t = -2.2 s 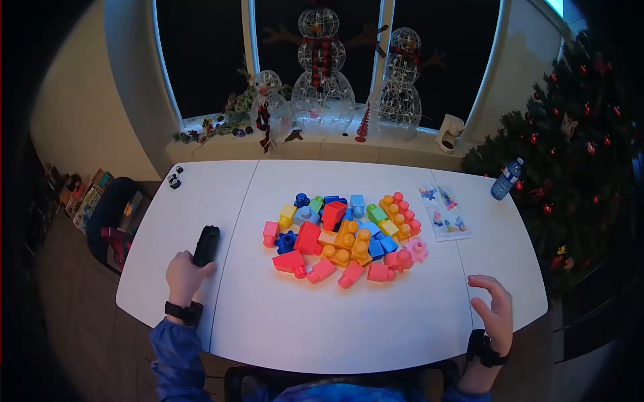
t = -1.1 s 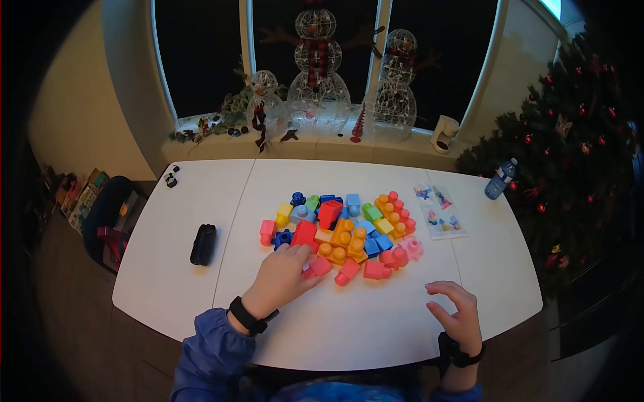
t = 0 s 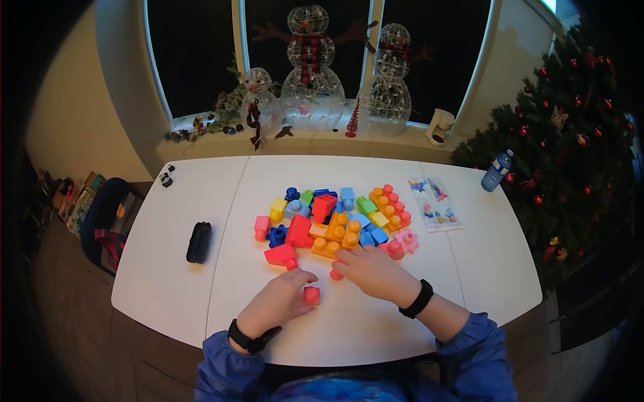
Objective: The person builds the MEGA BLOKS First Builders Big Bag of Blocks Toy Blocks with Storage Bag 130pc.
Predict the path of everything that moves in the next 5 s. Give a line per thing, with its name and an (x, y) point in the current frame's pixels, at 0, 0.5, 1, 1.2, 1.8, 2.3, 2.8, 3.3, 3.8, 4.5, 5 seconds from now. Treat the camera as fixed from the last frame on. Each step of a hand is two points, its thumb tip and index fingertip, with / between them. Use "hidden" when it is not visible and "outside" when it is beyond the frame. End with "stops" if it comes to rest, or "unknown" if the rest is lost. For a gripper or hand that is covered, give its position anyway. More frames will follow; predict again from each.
pink single-stud block: (312, 295) (325, 298) (327, 298) (327, 298) (327, 298) (324, 297) stops
pink single-stud block: (339, 271) (346, 297) (341, 297) stops
pink single-stud block: (372, 263) (372, 263) (372, 263) (369, 266) (360, 296) (357, 298) (356, 297) stops
pink single-stud block: (262, 227) (262, 227) (262, 227) (262, 227) (262, 227) (262, 227) (260, 221) (329, 262) (375, 279) (372, 294) (372, 292)
left hand: (312, 303)/(314, 282) (327, 308)/(327, 290) (325, 308)/(324, 280) (330, 311)/(328, 284) (333, 307)/(333, 291) (332, 299)/(331, 280) (262, 226)/(253, 217) (329, 275)/(331, 241) (328, 302)/(329, 275) (330, 303)/(332, 288) (320, 285)/(312, 263)
right hand: (355, 276)/(343, 270) (352, 307)/(352, 290) (361, 296)/(358, 272) (376, 275)/(372, 258) (366, 307)/(357, 288) (353, 309)/(349, 287) (362, 307)/(359, 285) (343, 280)/(342, 251) (383, 291)/(381, 271) (364, 304)/(365, 288) (366, 301)/(368, 276)

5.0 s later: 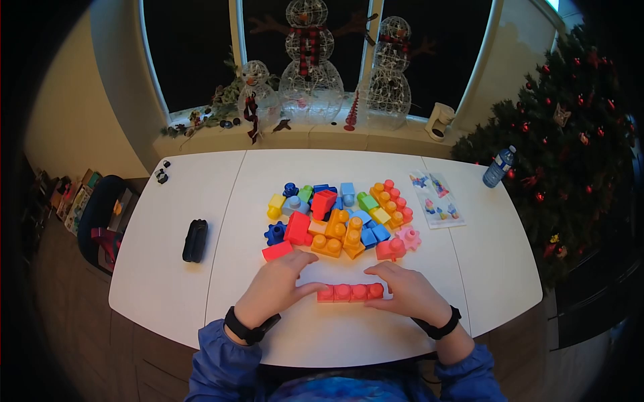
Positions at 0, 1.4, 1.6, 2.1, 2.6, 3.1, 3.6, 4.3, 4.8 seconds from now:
red sloped block: (278, 252) (317, 302) (318, 305) (313, 313) (316, 308) stops
red two-stud block: (298, 228) (298, 228) (298, 228) (298, 228) (298, 228) (301, 232) (327, 273) (357, 314) (349, 307)
left hand: (320, 286)/(312, 263) (311, 300)/(310, 289) (313, 311)/(313, 291) (307, 324)/(305, 308) (307, 306)/(304, 282) (298, 244)/(302, 214) (324, 294)/(325, 250) (324, 322)/(328, 281) (324, 319)/(327, 283)
right hand: (368, 302)/(370, 276) (332, 321)/(325, 302) (331, 321)/(326, 304) (359, 308)/(360, 293) (373, 302)/(375, 293) (379, 299)/(380, 290) (362, 289)/(357, 264) (368, 321)/(369, 307) (355, 318)/(362, 302)

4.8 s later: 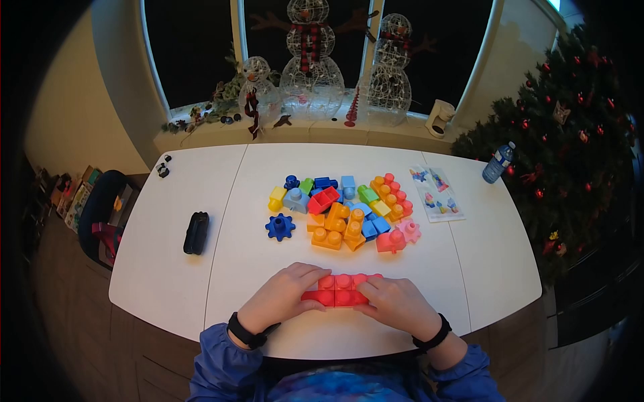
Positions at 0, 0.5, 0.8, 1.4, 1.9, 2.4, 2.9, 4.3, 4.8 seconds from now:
red sloped block: (323, 200) (324, 199) (323, 198) (355, 267) (391, 296) (383, 295) (382, 290) (389, 290) (389, 290)
orange four-stud block: (386, 198) (386, 198) (386, 198) (386, 198) (386, 198) (386, 198) (386, 198) (355, 270) (352, 274)
left hand: (324, 310)/(328, 274) (316, 212)/(312, 192) (317, 208)/(312, 190) (349, 260)/(340, 248) (321, 305)/(319, 267) (323, 311)/(325, 271) (325, 309)/(325, 267) (320, 277)/(323, 252) (320, 285)/(324, 265)
right hand: (356, 309)/(363, 293) (363, 296)/(369, 284) (365, 283)/(368, 266) (366, 273)/(362, 250) (395, 309)/(393, 290) (384, 306)/(383, 275) (379, 300)/(379, 271) (387, 277)/(382, 264) (381, 282)/(374, 269)

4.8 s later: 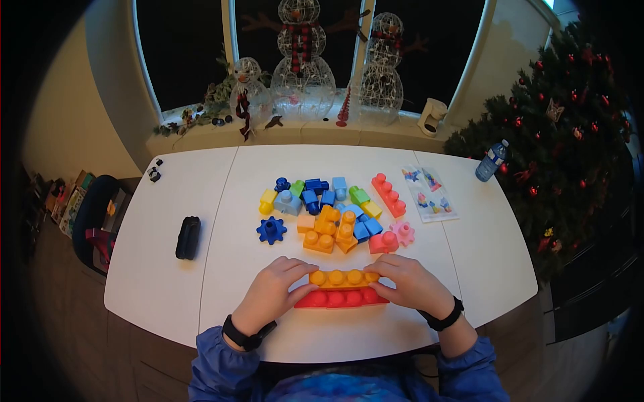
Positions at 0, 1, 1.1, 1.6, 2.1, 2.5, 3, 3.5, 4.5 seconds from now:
pink four-stud block: (388, 195) (387, 195) (386, 194) (368, 231) (347, 295) stops
left hand: (313, 289)/(316, 269) (312, 293)/(308, 266) (309, 291)/(304, 265) (309, 289)/(304, 254) (319, 306)/(318, 287) (318, 307)/(317, 295) (318, 310)/(316, 291) (319, 306)/(320, 270) (300, 230)/(306, 212)
right hand: (374, 285)/(367, 272) (397, 208)/(404, 201) (396, 207)/(403, 202) (396, 247)/(399, 233) (376, 302)/(373, 289) (375, 304)/(376, 294) (373, 305)/(376, 292) (369, 303)/(365, 271) (372, 303)/(369, 268)

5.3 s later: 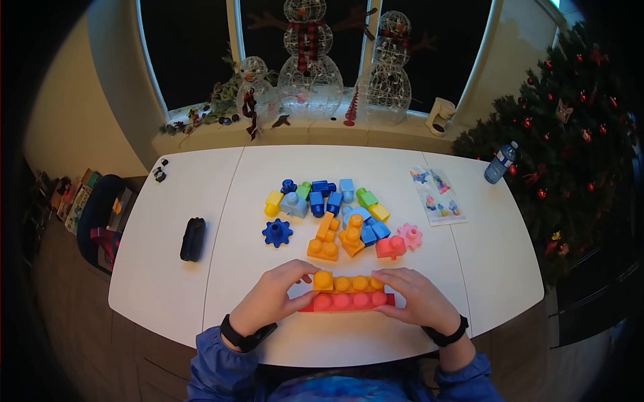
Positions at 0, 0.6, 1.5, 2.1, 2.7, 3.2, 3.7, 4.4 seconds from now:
orange two-stud block: (352, 230) (352, 231) (340, 292) stops
orange two-stud block: (328, 227) (328, 227) (328, 227) (328, 225) (324, 223) (348, 234) (374, 268) (360, 292)
left hand: (315, 295)/(317, 272) (323, 317)/(322, 263) (323, 315)/(321, 268) (326, 237)/(317, 213) (316, 233)/(308, 225) (331, 254)/(325, 239) (334, 291)/(328, 255) (332, 312)/(324, 273)
right hand: (378, 309)/(375, 274) (361, 252)/(359, 214) (345, 312)/(335, 272) (347, 306)/(340, 264) (361, 281)/(361, 251) (348, 264)/(363, 206) (373, 292)/(370, 244) (365, 311)/(354, 270)

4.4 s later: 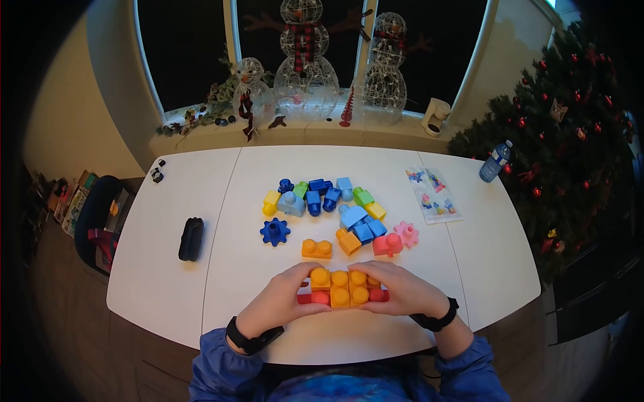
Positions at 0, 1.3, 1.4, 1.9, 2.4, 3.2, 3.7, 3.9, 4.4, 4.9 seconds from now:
orange single-stud block: (348, 242) (380, 261) (377, 270) stops
orange two-stud block: (317, 249) (317, 249) (317, 249) (318, 251) (315, 242) (345, 274) stops
left hand: (330, 309)/(322, 270) (327, 309)/(319, 266) (327, 309)/(319, 267) (304, 271)/(312, 242) (305, 252)/(307, 236) (333, 283)/(339, 265) (322, 287)/(323, 256) (314, 287)/(315, 261) (298, 222)/(299, 206) (291, 202)/(295, 190)
right hand: (363, 307)/(351, 267) (386, 276)/(377, 247) (384, 280)/(374, 255) (381, 284)/(374, 259) (382, 284)/(375, 259) (363, 278)/(359, 264) (373, 279)/(373, 260) (377, 278)/(379, 262) stops

